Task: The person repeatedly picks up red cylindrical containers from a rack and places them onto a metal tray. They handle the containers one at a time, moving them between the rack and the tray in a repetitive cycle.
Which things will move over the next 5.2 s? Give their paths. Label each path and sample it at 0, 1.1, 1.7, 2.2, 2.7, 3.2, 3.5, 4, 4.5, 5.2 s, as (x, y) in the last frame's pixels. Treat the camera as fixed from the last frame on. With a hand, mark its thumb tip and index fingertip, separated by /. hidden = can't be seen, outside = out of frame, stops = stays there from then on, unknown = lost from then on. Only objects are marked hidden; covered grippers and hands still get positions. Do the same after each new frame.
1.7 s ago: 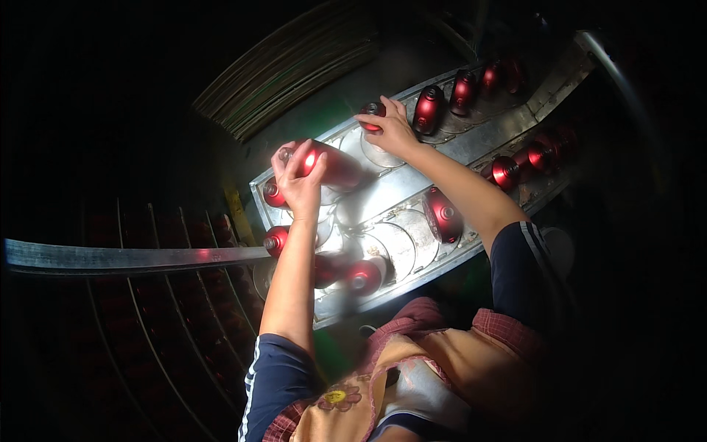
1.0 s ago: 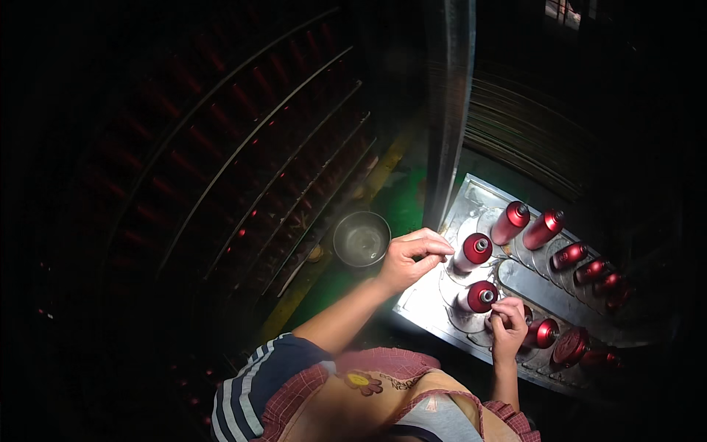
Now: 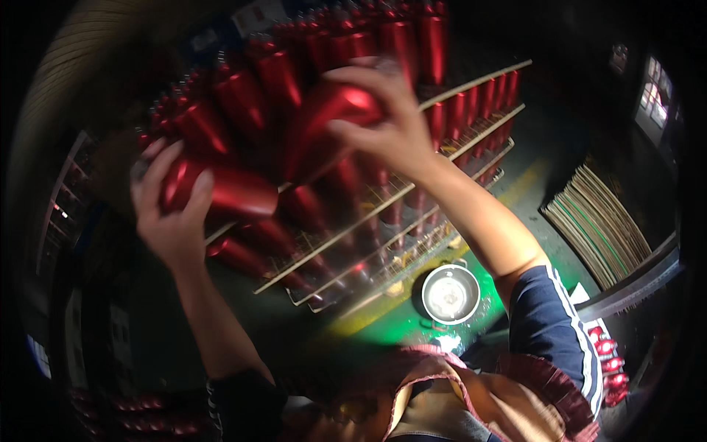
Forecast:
tall red cylindrical bottle: (215, 190) (431, 248) (406, 299) (597, 373) (623, 342) (634, 368) stops
tall red cylindrical bottle: (329, 124) (507, 244) (564, 395) (623, 372) (635, 366) stops
round flat red flask: (599, 363) (599, 363) (599, 363) (599, 363) (599, 363) (535, 412) (541, 426) (564, 434) hidden hidden
round flat red flask: (609, 380) (609, 380) (609, 380) (609, 380) (609, 380) (535, 402) (546, 411) (577, 427) hidden hidden
left hand: (196, 173)/(174, 141) (426, 242)/(444, 245) (403, 276)/(422, 284) (599, 335)/(593, 314) (604, 329)/(610, 319) (547, 416)/(553, 417) (559, 421)/(564, 417) (572, 406)/(576, 402) (469, 357)/(476, 352) (350, 38)/(341, 19)
right hand: (330, 125)/(329, 70) (507, 239)/(495, 233) (579, 394)/(577, 382) (616, 363)/(624, 356) (588, 407)/(599, 394) (567, 410)/(575, 409) (568, 425)/(576, 420) (582, 438)/(591, 437) (519, 379)/(528, 370) (353, 38)/(342, 19)

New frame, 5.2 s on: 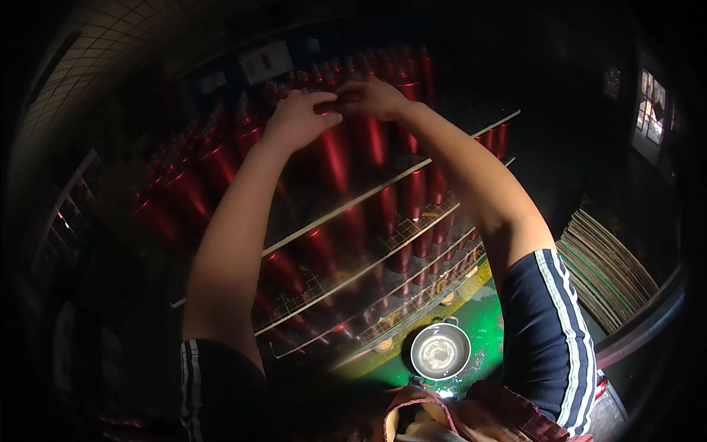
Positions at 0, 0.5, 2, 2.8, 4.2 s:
tall red cylindrical bottle: (327, 149) (346, 207) (421, 353) outside outside
tall red cylindrical bottle: (368, 130) (469, 191) (501, 407) hidden hidden
left hand: (338, 119)/(330, 95) (338, 221)/(315, 168) (436, 327)/(449, 345) (546, 411)/(547, 403) outside
right hand: (342, 114)/(332, 91) (505, 180)/(516, 156) (535, 394)/(527, 386) unknown

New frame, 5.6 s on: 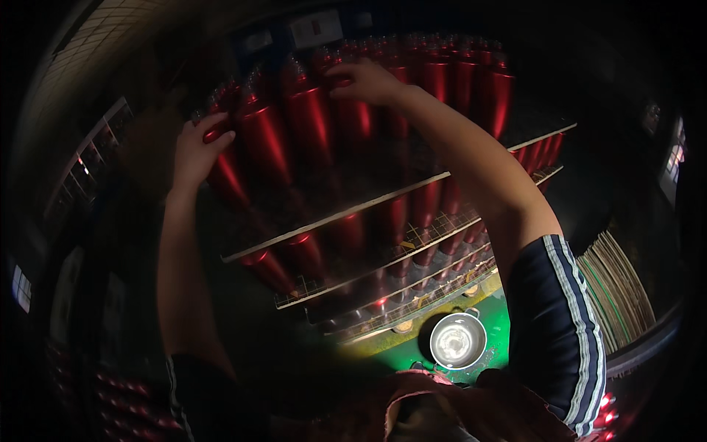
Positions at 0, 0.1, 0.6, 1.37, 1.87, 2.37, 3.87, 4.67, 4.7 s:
tall red cylindrical bottle: (224, 166) (224, 167) (312, 271) (444, 281) (426, 302) (436, 397) outside outside outside
tall red cylindrical bottle: (351, 108) (349, 107) (483, 208) (508, 278) (510, 342) hidden (610, 413) stops
left hand: (224, 134)/(216, 115) (223, 135)/(213, 117) (253, 247)/(263, 210) (451, 276)/(465, 280) (442, 292)/(458, 295) (452, 382)/(468, 385) outside/(565, 435) outside outside
right hand: (337, 94)/(330, 69) (334, 94)/(329, 70) (528, 202)/(533, 181) (519, 274)/(501, 272) (548, 343)/(539, 335) unknown

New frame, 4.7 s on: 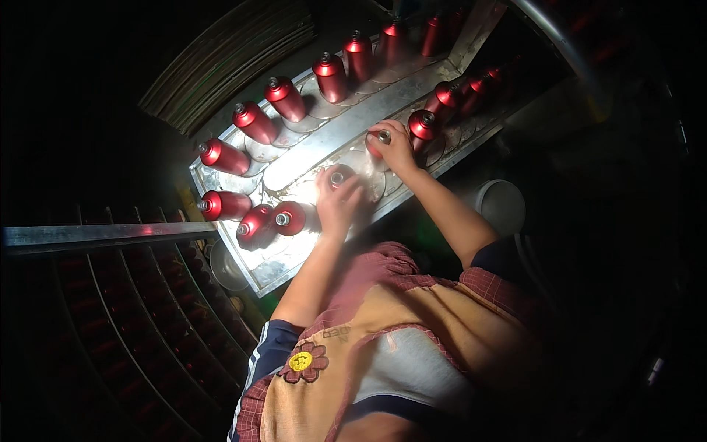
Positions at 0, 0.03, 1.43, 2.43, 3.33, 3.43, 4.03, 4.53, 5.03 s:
round flat red flask: hidden hidden hidden outside (541, 412) (549, 407) (558, 206) (570, 176) (490, 126)
round flat red flask: hidden hidden hidden outside outside outside (567, 267) (568, 215) (550, 228)
left hand: (354, 191)/(352, 178) (358, 191)/(357, 176) (454, 329)/(460, 332) outside (542, 394)/(556, 401) (548, 388)/(567, 389) (554, 189)/(557, 209) (562, 166)/(570, 182) (478, 104)/(481, 100)
right hand: (369, 142)/(372, 132) (372, 138)/(376, 126) (430, 385)/(440, 385) outside outside outside (566, 277)/(570, 258) (572, 224)/(569, 205) (559, 233)/(550, 214)

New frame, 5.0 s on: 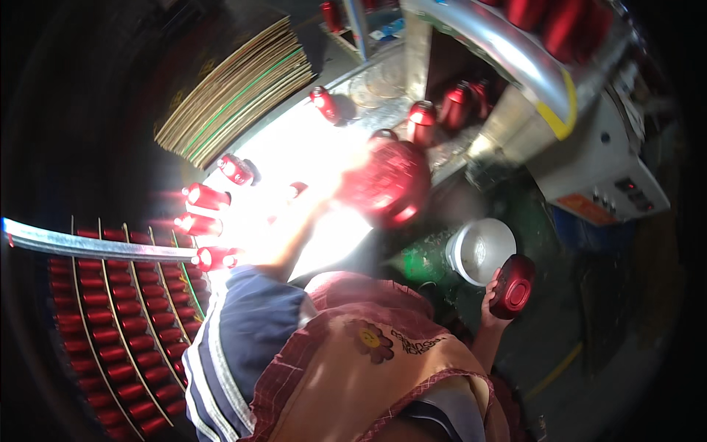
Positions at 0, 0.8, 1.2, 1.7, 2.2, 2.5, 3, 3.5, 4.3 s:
round flat red flask: (387, 182) (236, 144) (221, 143) (204, 164) hidden hidden hidden hidden hidden
round flat red flask: (511, 286) (291, 103) (287, 119) (242, 147) (242, 147) hidden hidden hidden hidden
round flat red flask: (536, 435) (536, 435) (536, 435) (536, 435) (536, 435) (536, 435) (550, 435) (550, 426) (544, 366)
left hand: (369, 160)/(390, 150) (245, 156)/(241, 137) (228, 152)/(229, 138) (239, 158)/(239, 145) (485, 289)/(496, 293) (543, 419)/(556, 423) outside (535, 441)/outside (559, 384)/(582, 359)
right hand: (523, 293)/(512, 269) (290, 109)/(285, 91) (281, 136)/(270, 117) (307, 147)/(304, 122) (475, 412)/(491, 411) outside outside outside outside

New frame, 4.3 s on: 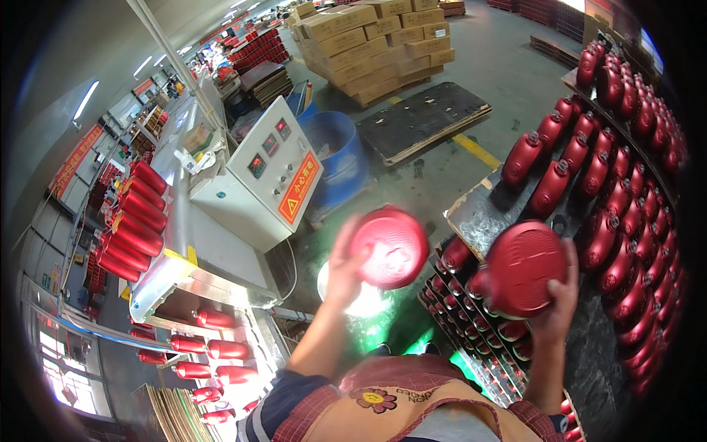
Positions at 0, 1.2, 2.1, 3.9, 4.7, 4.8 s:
round flat red flask: (388, 248) (295, 266) outside hidden hidden hidden
round flat red flask: (526, 269) (337, 240) (228, 353) hidden hidden hidden
round flat red flask: (549, 188) (549, 188) (549, 188) (549, 188) (523, 216) (478, 251)
left hand: (370, 250)/(357, 218) (293, 272)/(299, 258) outside (301, 300)/(299, 286) (526, 230)/(535, 203) (484, 255)/(486, 220)
right hand: (554, 283)/(564, 238) (350, 233)/(325, 238) (239, 353)/(221, 351) (571, 267)/(589, 243) (590, 240)/(599, 209) (593, 240)/(603, 213)

